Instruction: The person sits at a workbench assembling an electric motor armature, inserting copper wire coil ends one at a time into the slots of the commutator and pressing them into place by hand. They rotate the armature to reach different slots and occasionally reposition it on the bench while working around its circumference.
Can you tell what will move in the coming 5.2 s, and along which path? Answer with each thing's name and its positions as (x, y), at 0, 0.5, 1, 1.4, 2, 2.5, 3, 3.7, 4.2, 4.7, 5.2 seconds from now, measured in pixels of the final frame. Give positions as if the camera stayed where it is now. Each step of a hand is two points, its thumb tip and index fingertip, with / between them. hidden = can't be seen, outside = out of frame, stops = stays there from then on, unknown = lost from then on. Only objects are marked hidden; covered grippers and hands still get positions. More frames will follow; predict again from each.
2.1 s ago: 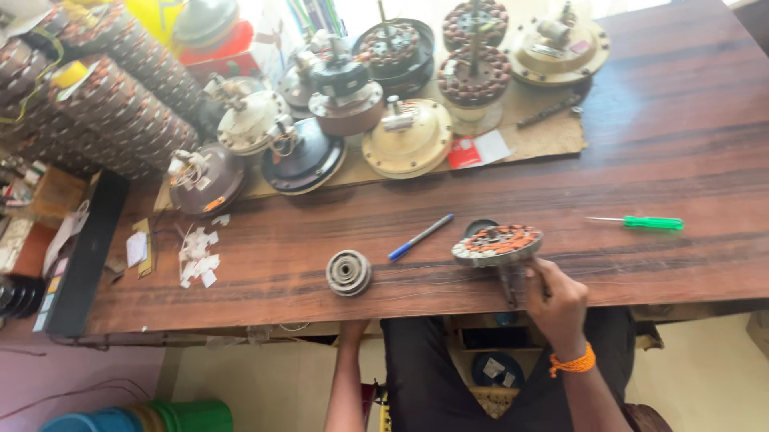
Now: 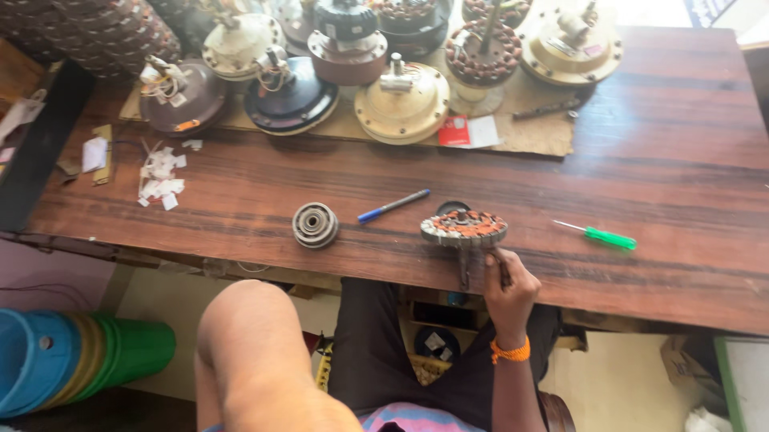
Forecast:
right hand: (492, 253)/(494, 248) (496, 254)/(496, 241) (496, 252)/(495, 239) (488, 257)/(487, 237) (475, 261)/(476, 255) (504, 267)/(499, 269) (487, 215)/(480, 198) (474, 260)/(472, 260) (456, 297)/(450, 293) (496, 258)/(483, 244) (492, 210)/(481, 192)

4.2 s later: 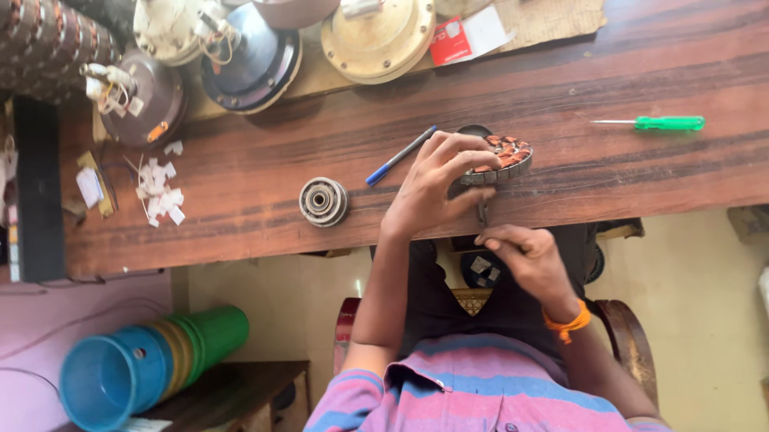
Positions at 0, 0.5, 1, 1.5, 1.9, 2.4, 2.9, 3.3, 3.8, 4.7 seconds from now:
copper-wound motor armature with shaft: (490, 161) (490, 160) (491, 163) (491, 155) (387, 272) (488, 157) (497, 166) (496, 158) (492, 154) (501, 154)
left hand: (486, 192)/(486, 161) (486, 184)/(482, 158) (502, 160)/(494, 134) (487, 179)/(484, 149) (392, 281)/(384, 266) (486, 176)/(483, 150) (500, 166)/(492, 148) (487, 139)/(497, 135) (500, 137)/(506, 129) (508, 168)/(503, 144)
right hand: (493, 240)/(485, 237) (530, 194)/(511, 182) (515, 145)/(497, 127) (543, 234)/(524, 223) (433, 306)/(423, 284) (538, 181)/(523, 185) (510, 136)/(499, 134) (516, 130)/(518, 128) (510, 128)/(515, 127) (560, 158)/(560, 154)

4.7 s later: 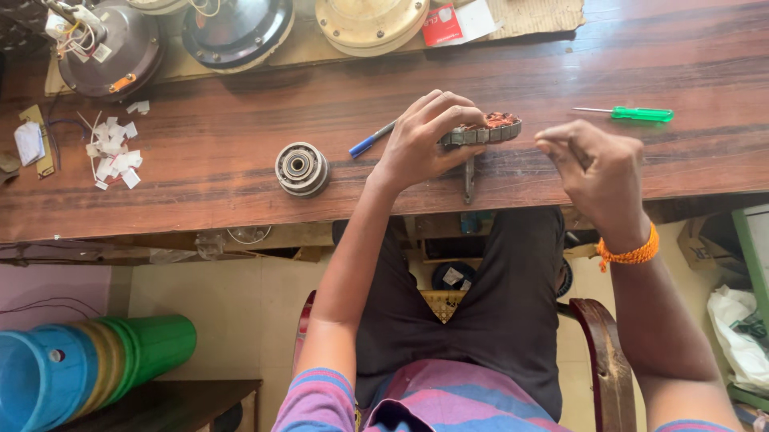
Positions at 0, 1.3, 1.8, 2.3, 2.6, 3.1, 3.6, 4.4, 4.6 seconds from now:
left hand: (484, 148)/(481, 119) (503, 110)/(504, 98) (459, 125)/(463, 128) (459, 124)/(462, 126) (472, 152)/(472, 119) (481, 146)/(464, 125) (486, 106)/(479, 85) (473, 140)/(480, 119) (484, 153)/(484, 121)
right hand: (539, 139)/(539, 135) (503, 74)/(510, 72) (468, 153)/(478, 150) (482, 157)/(488, 159) (479, 177)/(478, 175) (511, 117)/(512, 113) (490, 88)/(500, 84) (470, 180)/(470, 176) (515, 161)/(513, 157)

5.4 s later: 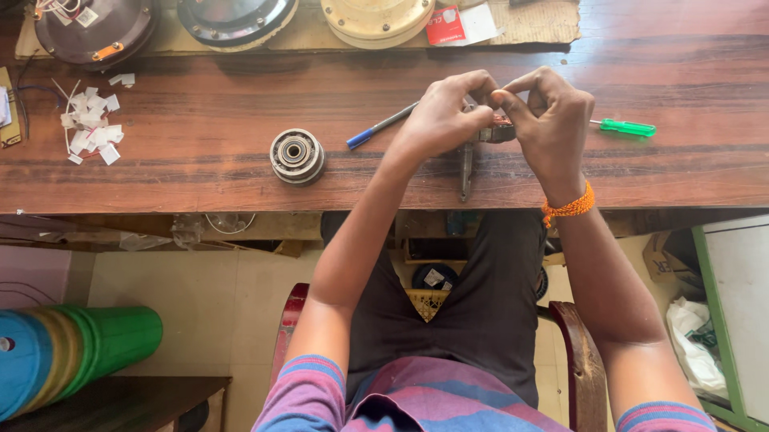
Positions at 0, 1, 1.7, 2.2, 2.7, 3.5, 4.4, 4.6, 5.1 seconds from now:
left hand: (490, 112)/(491, 102) (483, 145)/(482, 118) (476, 110)/(480, 110) (454, 117)/(462, 119) (481, 118)/(487, 109) (495, 134)/(481, 112) (467, 126)/(473, 119) (483, 152)/(486, 119) (487, 145)/(485, 120)
right hand: (498, 93)/(510, 92) (517, 143)/(521, 136) (506, 91)/(516, 91) (472, 155)/(479, 150) (483, 176)/(485, 171) (496, 96)/(494, 94) (466, 163)/(472, 159) (489, 167)/(488, 162) (501, 109)/(504, 109)

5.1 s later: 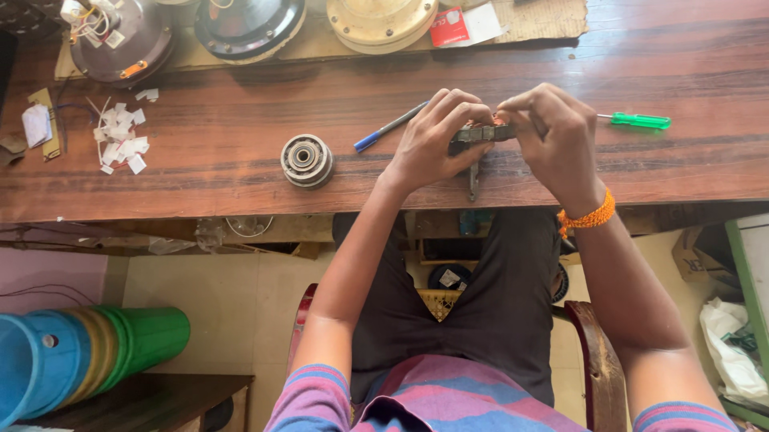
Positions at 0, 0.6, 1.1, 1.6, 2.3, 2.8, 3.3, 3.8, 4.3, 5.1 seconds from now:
left hand: (490, 143)/(486, 119) (478, 115)/(484, 114) (476, 132)/(483, 116) (487, 143)/(487, 114) (477, 123)/(484, 121) (484, 148)/(478, 118) (489, 143)/(466, 122) (500, 105)/(494, 92) (463, 120)/(469, 119) (492, 149)/(490, 117)
right hand: (502, 108)/(505, 107) (490, 107)/(503, 107) (477, 158)/(480, 152) (514, 128)/(519, 125) (495, 119)/(507, 120) (486, 167)/(485, 164) (508, 116)/(503, 112) (501, 91)/(513, 88) (483, 139)/(485, 132) (520, 156)/(513, 154)

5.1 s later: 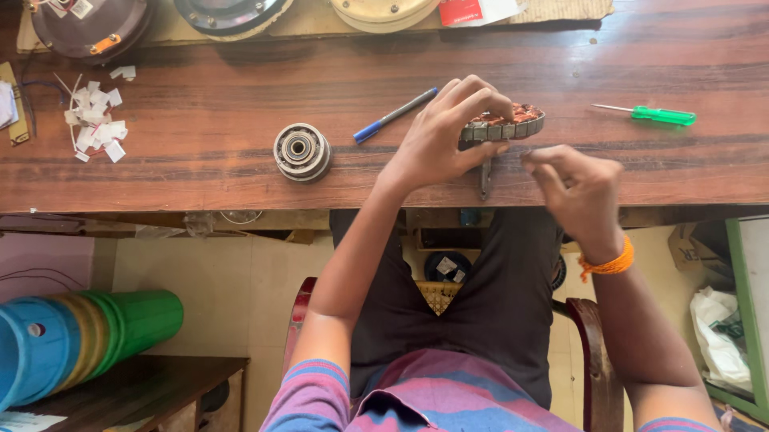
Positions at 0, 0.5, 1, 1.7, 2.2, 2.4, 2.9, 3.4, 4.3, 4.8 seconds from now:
left hand: (505, 150)/(504, 115) (511, 140)/(503, 112) (506, 107)/(509, 103) (493, 141)/(490, 116) (497, 141)/(482, 116) (501, 142)/(483, 116) (525, 104)/(516, 84) (483, 117)/(494, 112) (523, 132)/(519, 97) (523, 105)/(520, 88)
right hand: (534, 157)/(527, 155) (522, 97)/(526, 97) (518, 86)/(539, 91) (497, 167)/(500, 164) (532, 116)/(538, 113) (517, 96)/(524, 93) (523, 86)/(539, 83) (492, 154)/(503, 151) (562, 105)/(564, 110) (533, 84)/(551, 84)

